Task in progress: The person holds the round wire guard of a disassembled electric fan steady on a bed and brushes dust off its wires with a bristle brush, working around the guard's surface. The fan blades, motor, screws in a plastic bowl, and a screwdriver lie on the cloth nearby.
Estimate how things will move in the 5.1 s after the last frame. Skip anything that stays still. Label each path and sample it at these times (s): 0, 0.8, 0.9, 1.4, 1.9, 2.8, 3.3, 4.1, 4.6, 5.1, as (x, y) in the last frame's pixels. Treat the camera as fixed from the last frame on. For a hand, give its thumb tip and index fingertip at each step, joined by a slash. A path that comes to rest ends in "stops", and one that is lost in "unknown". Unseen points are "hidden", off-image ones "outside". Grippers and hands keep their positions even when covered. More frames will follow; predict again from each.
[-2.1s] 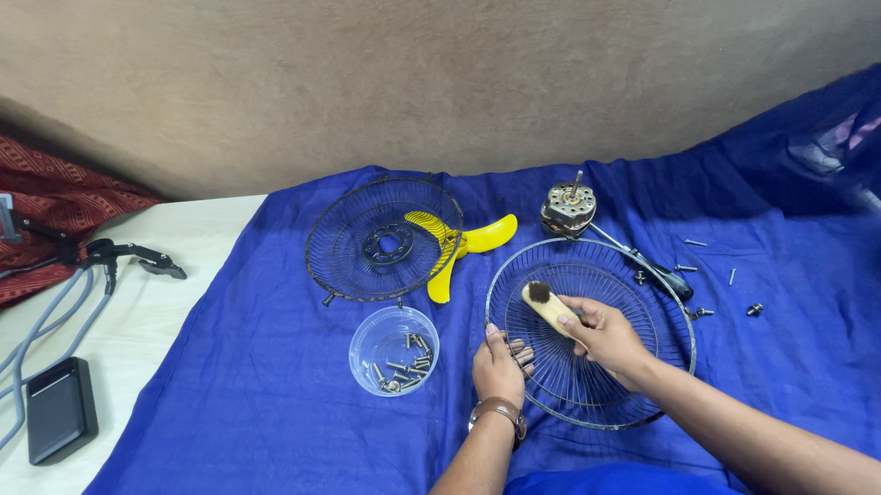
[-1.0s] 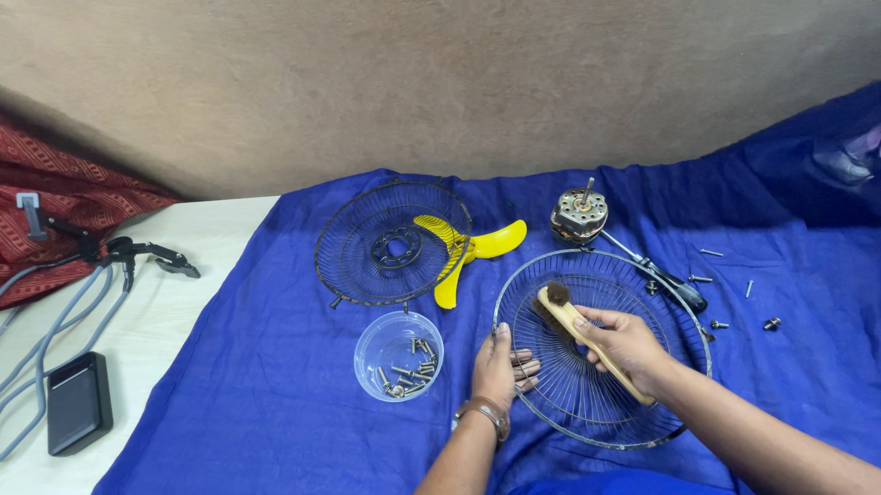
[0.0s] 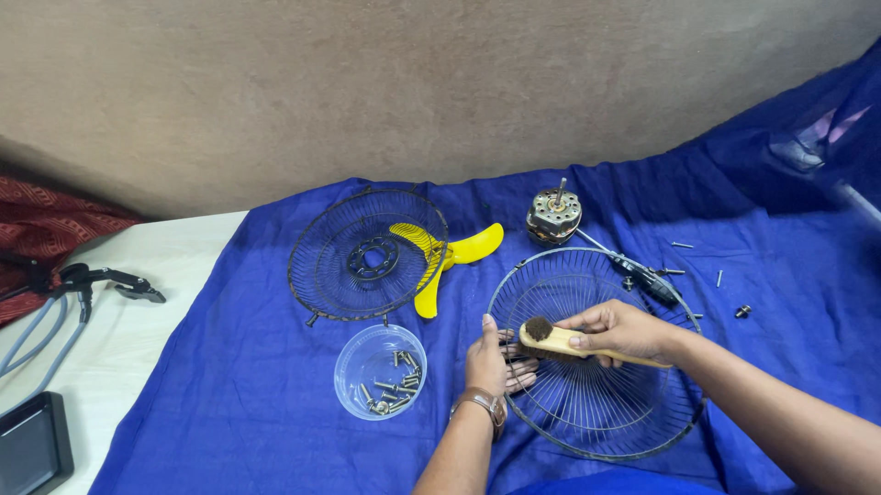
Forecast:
silver-rimmed wire fan guard: (597, 355) (594, 358) (594, 357) (595, 354) (596, 359) (589, 347) stops
wooden bristle brush: (582, 345) (578, 370) (575, 364) (585, 315) (560, 350) (567, 375) (568, 377) (562, 361) (578, 309) (556, 364)
left hand: (484, 317)/(513, 335) (485, 327)/(511, 337) (484, 329)/(511, 340) (485, 334)/(511, 343) (486, 334)/(514, 345) (485, 351)/(504, 346) (486, 297)/(501, 317) (476, 315)/(499, 330) stops
right hand: (573, 345)/(554, 331) (574, 372)/(550, 361) (569, 365)/(549, 354) (577, 304)/(577, 289) (555, 354)/(533, 332) (556, 371)/(548, 374) (558, 371)/(548, 374) (554, 358)/(551, 364) (569, 288)/(564, 296) (549, 363)/(535, 357)

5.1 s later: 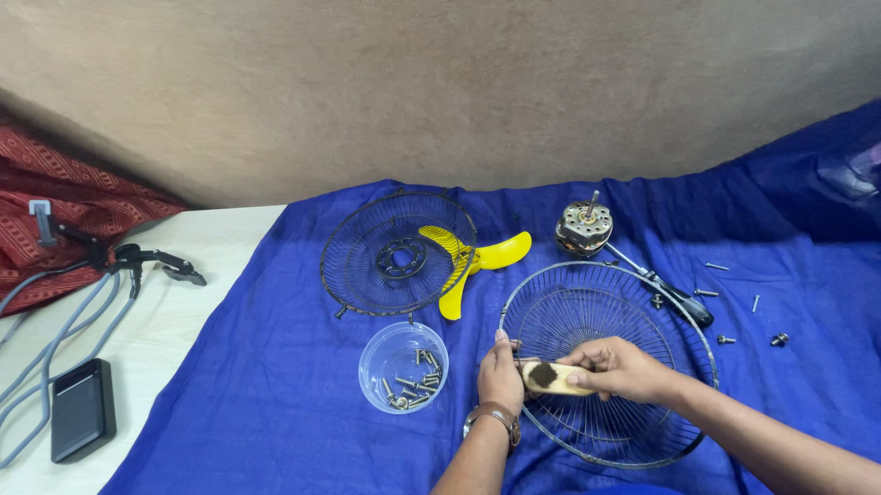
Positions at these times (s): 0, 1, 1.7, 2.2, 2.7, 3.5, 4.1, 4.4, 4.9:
silver-rimmed wire fan guard: (608, 364) (607, 365) (608, 365) (614, 364) (618, 377) (626, 385) (621, 384) stops
wooden bristle brush: (575, 380) (569, 369) (577, 338) (571, 349) (576, 371) (585, 399) (581, 389) stops
left hand: (498, 329)/(519, 344) (496, 334)/(525, 354) (498, 334)/(515, 337) (504, 333)/(527, 341) (519, 329)/(538, 347) (509, 329)/(534, 342) (515, 333)/(510, 351) (505, 344)/(508, 355) (513, 334)/(523, 348)
right hand: (568, 378)/(555, 371) (566, 365)/(558, 362) (569, 325)/(563, 326) (567, 346)/(556, 336) (573, 367)/(557, 360) (579, 397)/(563, 389) (574, 383)/(560, 377) stops

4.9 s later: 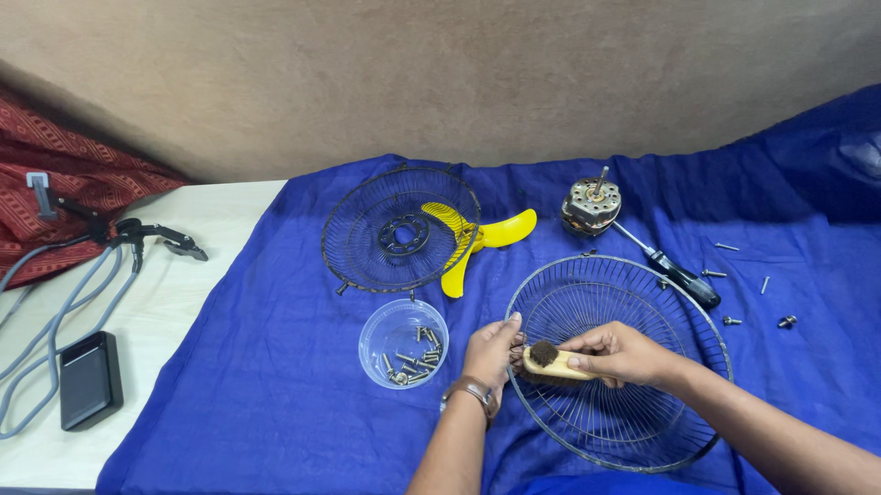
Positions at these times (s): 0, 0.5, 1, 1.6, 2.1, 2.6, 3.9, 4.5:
wooden bristle brush: (575, 366) (578, 385) (590, 385) (598, 323) (606, 319) (589, 372) (615, 327) (602, 399)
left hand: (515, 312)/(525, 327) (521, 320)/(532, 338) (526, 323)/(543, 330) (526, 323)/(535, 322) (530, 325)/(538, 326) (526, 324)/(538, 322) (526, 324)/(542, 336) (523, 324)/(541, 333)
right hand: (572, 362)/(556, 355) (573, 384)/(555, 377) (587, 383)/(576, 379) (590, 311)/(586, 312) (608, 318)/(603, 307) (588, 370)/(571, 359) (613, 326)/(608, 312) (604, 398)/(587, 388)

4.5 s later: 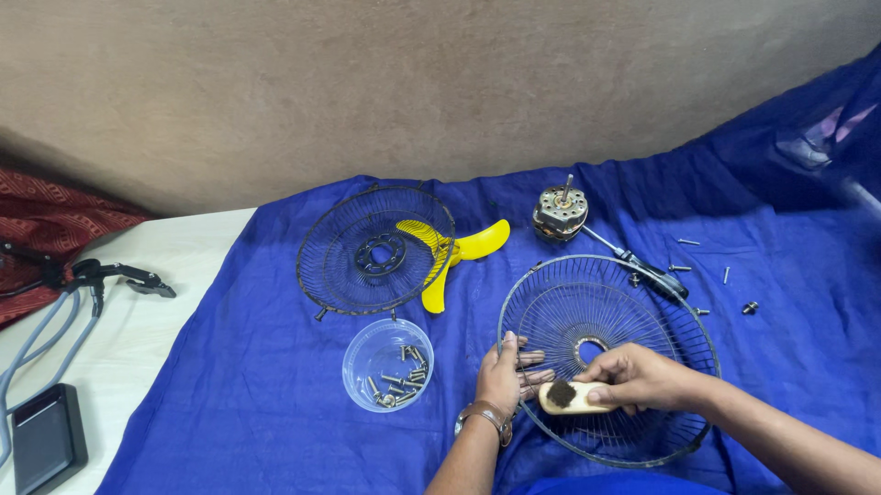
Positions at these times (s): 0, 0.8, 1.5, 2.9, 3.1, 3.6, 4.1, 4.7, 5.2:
silver-rimmed wire fan guard: (607, 362) (606, 358) (611, 360) (609, 360) (603, 350) (581, 327) (580, 338) stops
wooden bristle brush: (589, 399) (599, 304) (568, 377) (573, 347) (574, 372) (592, 358) (601, 374) (565, 328) (581, 277)
left hand: (506, 332)/(524, 340) (509, 336)/(511, 323) (507, 329)/(517, 318) (506, 339)/(509, 327) (504, 326)/(512, 314) (518, 333)/(515, 343) (476, 297)/(499, 307) (476, 318)/(499, 322) (478, 321)/(501, 324)
right hand: (591, 397)/(573, 389) (600, 303)/(598, 289) (567, 376)/(553, 366) (573, 348)/(567, 335) (575, 371)/(566, 363) (590, 356)/(578, 347) (599, 375)/(587, 366) (560, 327)/(553, 315) (576, 271)/(579, 259)

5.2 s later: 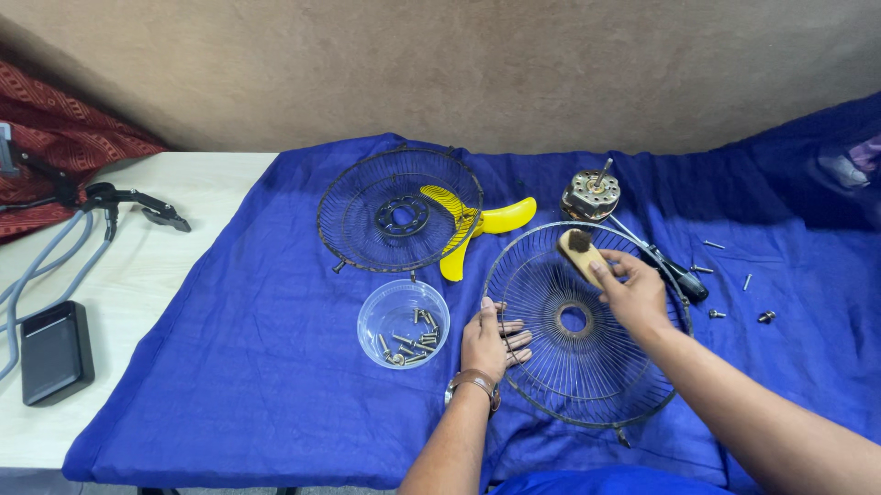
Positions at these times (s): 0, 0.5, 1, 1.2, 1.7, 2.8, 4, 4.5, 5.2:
silver-rimmed wire fan guard: (585, 325) (588, 332) (591, 331) (591, 331) (588, 331) (582, 327) (595, 336) stops
wooden bristle brush: (593, 268) (556, 373) (544, 348) (550, 289) (582, 282) (576, 305) (580, 343) (574, 303) (559, 352)
left hand: (484, 298)/(505, 304) (483, 301)/(504, 306) (485, 298)/(496, 289) (485, 300)/(497, 293) (485, 304)/(491, 293) (484, 305)/(492, 300) (492, 295)/(518, 313) stops
right hand: (590, 261)/(594, 250) (559, 376)/(538, 364) (552, 349)/(539, 332) (546, 289)/(540, 275) (581, 280)/(579, 264) (576, 303)/(576, 302) (579, 346)/(566, 341) (572, 303)/(571, 292) (557, 353)/(540, 330)

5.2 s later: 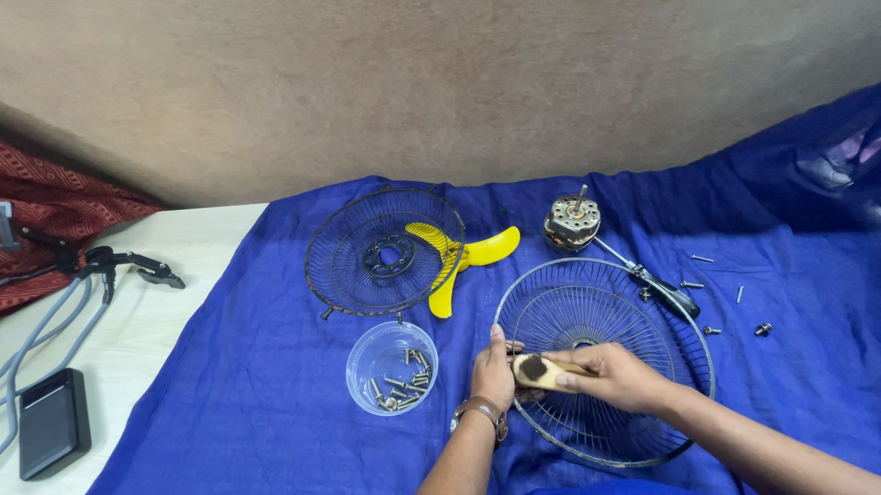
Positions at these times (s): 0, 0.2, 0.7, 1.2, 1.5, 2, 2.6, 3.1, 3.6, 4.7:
wooden bristle brush: (563, 377) (584, 401) (561, 359) (589, 311) (551, 382) (580, 354) (589, 322) (587, 322) (571, 372) (598, 306)
left hand: (491, 320)/(526, 343) (490, 325)/(521, 345) (494, 327)/(522, 339) (492, 326)/(515, 337) (489, 316)/(516, 327) (490, 329)/(513, 337) (491, 330)/(512, 339) (489, 332)/(511, 340) (488, 331)/(512, 339) (493, 335)/(516, 345)
right hand: (561, 378)/(543, 356) (588, 405)/(559, 386) (558, 360)/(539, 342) (584, 313)/(584, 292) (549, 384)/(526, 362) (578, 353)/(565, 344) (589, 325)/(588, 312) (586, 323)/(585, 310) (568, 375)/(550, 353) (593, 309)/(599, 283)

